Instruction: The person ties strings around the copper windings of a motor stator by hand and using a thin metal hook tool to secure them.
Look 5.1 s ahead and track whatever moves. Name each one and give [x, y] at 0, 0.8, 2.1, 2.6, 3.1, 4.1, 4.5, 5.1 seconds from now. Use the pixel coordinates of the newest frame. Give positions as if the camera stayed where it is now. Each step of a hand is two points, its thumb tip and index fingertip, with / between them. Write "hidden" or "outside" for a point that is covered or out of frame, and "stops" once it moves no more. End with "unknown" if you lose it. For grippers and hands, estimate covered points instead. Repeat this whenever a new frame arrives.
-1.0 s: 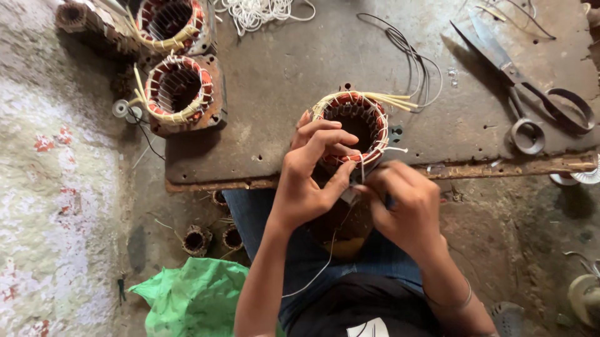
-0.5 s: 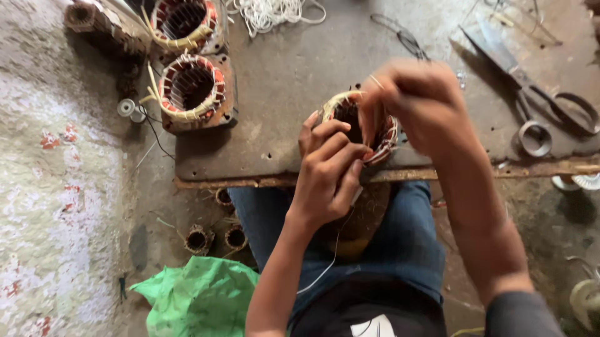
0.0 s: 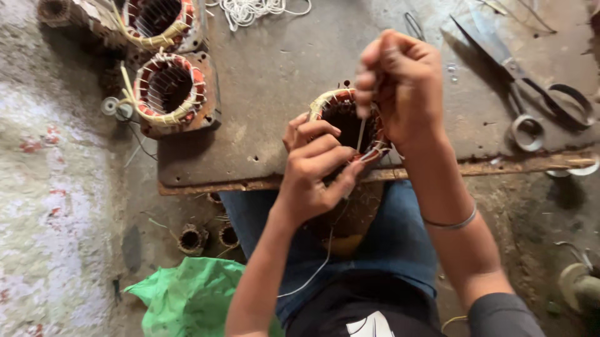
motor stator with copper windings: [347, 127] [360, 125] [343, 120] [340, 118] [346, 116] [358, 119] [353, 120] [352, 120]
thin metal hook tool: [361, 133] hidden [353, 153] hidden hidden hidden [372, 130] [387, 186]
white tying string: [369, 155] [440, 180] [362, 174] [420, 167] [366, 154] [381, 149] [384, 149] [374, 158]
left hand: [360, 167]/[355, 156] [374, 162]/[371, 153] [357, 158]/[349, 118] [356, 153]/[347, 132] [358, 154]/[363, 144] [366, 155]/[366, 147] [358, 158]/[364, 152] [361, 162]/[355, 154]
right hand: [399, 35]/[385, 57] [521, 197]/[531, 187] [373, 180]/[368, 164] [407, 175]/[415, 170] [379, 178]/[380, 178] [392, 102]/[381, 121] [407, 25]/[391, 65] [408, 204]/[405, 200]

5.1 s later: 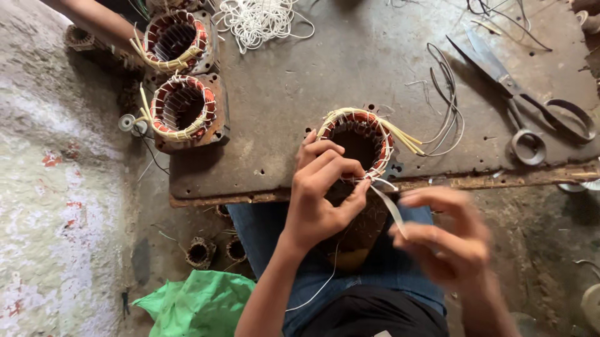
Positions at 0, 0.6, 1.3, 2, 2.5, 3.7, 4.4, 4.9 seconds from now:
motor stator with copper windings: [355, 146] [360, 139] [363, 145] [367, 143] [367, 141] [375, 153] [369, 151] [370, 151]
thin metal hook tool: [391, 209] [421, 202] hidden hidden hidden hidden hidden hidden
white tying string: [377, 182] [389, 178] [390, 180] [390, 190] [382, 186] [400, 180] [379, 189] [380, 189]
left hand: [364, 186]/[359, 178] [371, 178]/[372, 167] [375, 182]/[385, 164] [373, 187]/[385, 181] [378, 181]/[383, 173] [387, 185]/[393, 172] [372, 178]/[375, 174] [390, 183]/[388, 173]
right hand: [411, 226]/[409, 222] [515, 194]/[512, 188] [386, 196]/[394, 192] [405, 202]/[397, 199] [383, 196]/[381, 193] [395, 183]/[406, 181] [386, 199]/[383, 195] [393, 188]/[394, 179]

